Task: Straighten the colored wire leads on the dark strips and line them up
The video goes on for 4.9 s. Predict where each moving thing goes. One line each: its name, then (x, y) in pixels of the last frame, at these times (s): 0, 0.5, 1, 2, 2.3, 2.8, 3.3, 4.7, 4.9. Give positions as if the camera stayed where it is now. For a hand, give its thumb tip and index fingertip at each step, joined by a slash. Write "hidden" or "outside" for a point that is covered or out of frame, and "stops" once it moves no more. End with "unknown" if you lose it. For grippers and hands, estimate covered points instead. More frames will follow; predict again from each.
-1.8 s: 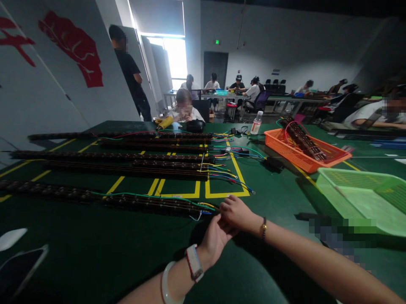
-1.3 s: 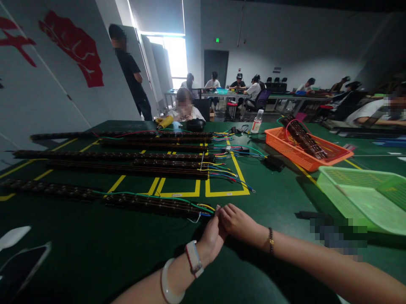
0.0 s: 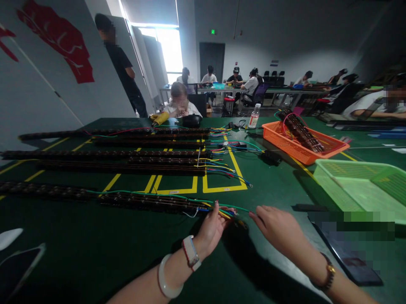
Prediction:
right hand: (251, 213)/(259, 221) (239, 192)/(245, 196) (242, 221)/(248, 220) (233, 218)/(238, 222) (236, 201)/(237, 207) (234, 196)/(238, 207) (239, 201)/(243, 208) (238, 208)/(247, 215) (237, 206)/(246, 213)

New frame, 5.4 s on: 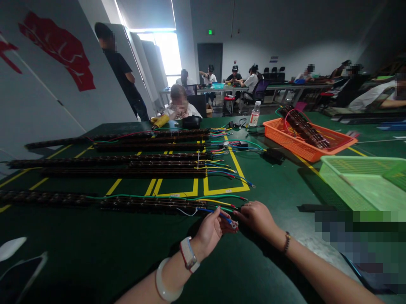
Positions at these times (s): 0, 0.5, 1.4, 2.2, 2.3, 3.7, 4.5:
left hand: (220, 207)/(228, 216) (220, 205)/(229, 214) (233, 215)/(242, 236) (234, 216)/(241, 237) (234, 216)/(241, 238) (235, 218)/(242, 240) (224, 208)/(233, 214)
right hand: (235, 213)/(245, 220) (236, 225)/(240, 226) (233, 212)/(238, 220) (236, 211)/(242, 220) (238, 207)/(243, 217) (227, 215)/(227, 216) (229, 216)/(221, 211)

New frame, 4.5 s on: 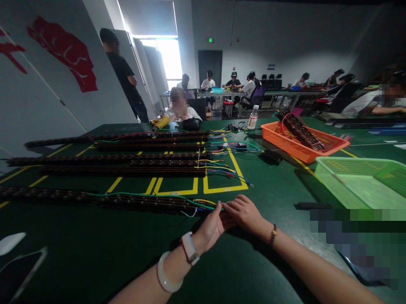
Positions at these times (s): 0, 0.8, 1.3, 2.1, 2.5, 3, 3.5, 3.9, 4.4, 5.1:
dark strip bundle with colored leads, long green wire and white tie: (110, 200) (102, 205) (106, 205) (116, 203) (116, 204) (116, 205) (116, 205) (114, 203) (114, 203) (117, 203)
left hand: (224, 204)/(232, 210) (214, 199)/(223, 211) (219, 204)/(227, 202) (218, 200)/(232, 205) (219, 204)/(226, 205) (219, 205)/(225, 206) (219, 202)/(224, 207) (216, 202)/(224, 208) stops
right hand: (228, 212)/(221, 207) (229, 217)/(220, 213) (232, 221)/(226, 209) (233, 218)/(223, 209) (233, 221)/(222, 215) (233, 223)/(232, 220) (236, 211)/(237, 211) (233, 195)/(234, 199) (235, 193)/(232, 193) (232, 228)/(230, 222)

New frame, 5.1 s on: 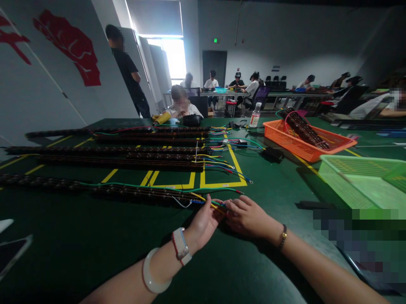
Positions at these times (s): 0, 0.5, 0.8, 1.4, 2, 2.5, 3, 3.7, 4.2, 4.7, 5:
left hand: (210, 194)/(222, 201) (212, 195)/(222, 202) (213, 196)/(223, 202) (213, 196)/(223, 202) (212, 196)/(223, 201) (212, 195)/(226, 200) (218, 200)/(227, 209) (219, 201)/(225, 208) (219, 200)/(221, 209) (225, 204)/(229, 218) (232, 208)/(232, 226)
right hand: (227, 224)/(226, 218) (233, 196)/(237, 204) (230, 195)/(236, 205) (235, 196)/(239, 205) (229, 223)/(240, 221) (234, 210)/(244, 217) (235, 198)/(245, 208) (233, 200)/(244, 210) (228, 217)/(234, 220) (230, 204)/(236, 212) (230, 206)/(234, 212)

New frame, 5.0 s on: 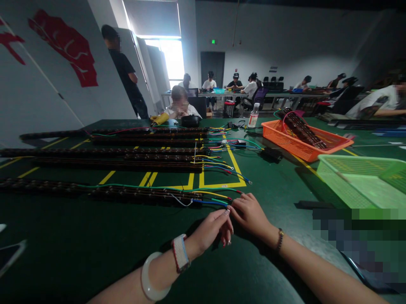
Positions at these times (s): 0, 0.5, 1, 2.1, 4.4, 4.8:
dark strip bundle with colored leads, long green wire and white tie: (103, 191) (102, 192) (101, 190) (109, 183) (124, 169) (125, 168)
long dark strip bundle with colored leads: (110, 153) (110, 153) (110, 153) (110, 153) (110, 153) (119, 148)
left hand: (231, 210)/(232, 228) (230, 210)/(231, 227) (230, 211)/(232, 229) (232, 222)/(228, 245) (130, 171)/(115, 168) (128, 170)/(119, 166)
right hand: (230, 207)/(234, 214) (229, 211)/(234, 217) (228, 209)/(235, 217) (196, 183)/(199, 177) (205, 152)/(208, 147) (204, 155)/(210, 153)

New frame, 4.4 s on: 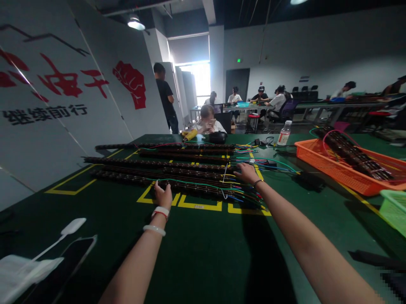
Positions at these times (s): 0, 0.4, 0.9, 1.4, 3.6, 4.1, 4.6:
long dark strip bundle with colored leads: (159, 165) (162, 164) (164, 156) (156, 156) (139, 215) (143, 217) (136, 217)
left hand: (168, 185)/(157, 181) (167, 184)/(160, 179) (167, 178)/(163, 176) (160, 171)/(163, 171) unknown
right hand: (234, 172)/(237, 167) (233, 174)/(238, 172) (231, 154)/(238, 152) (209, 150)/(225, 147) (239, 257)/(245, 244) (240, 251)/(244, 242) (244, 256)/(244, 247)

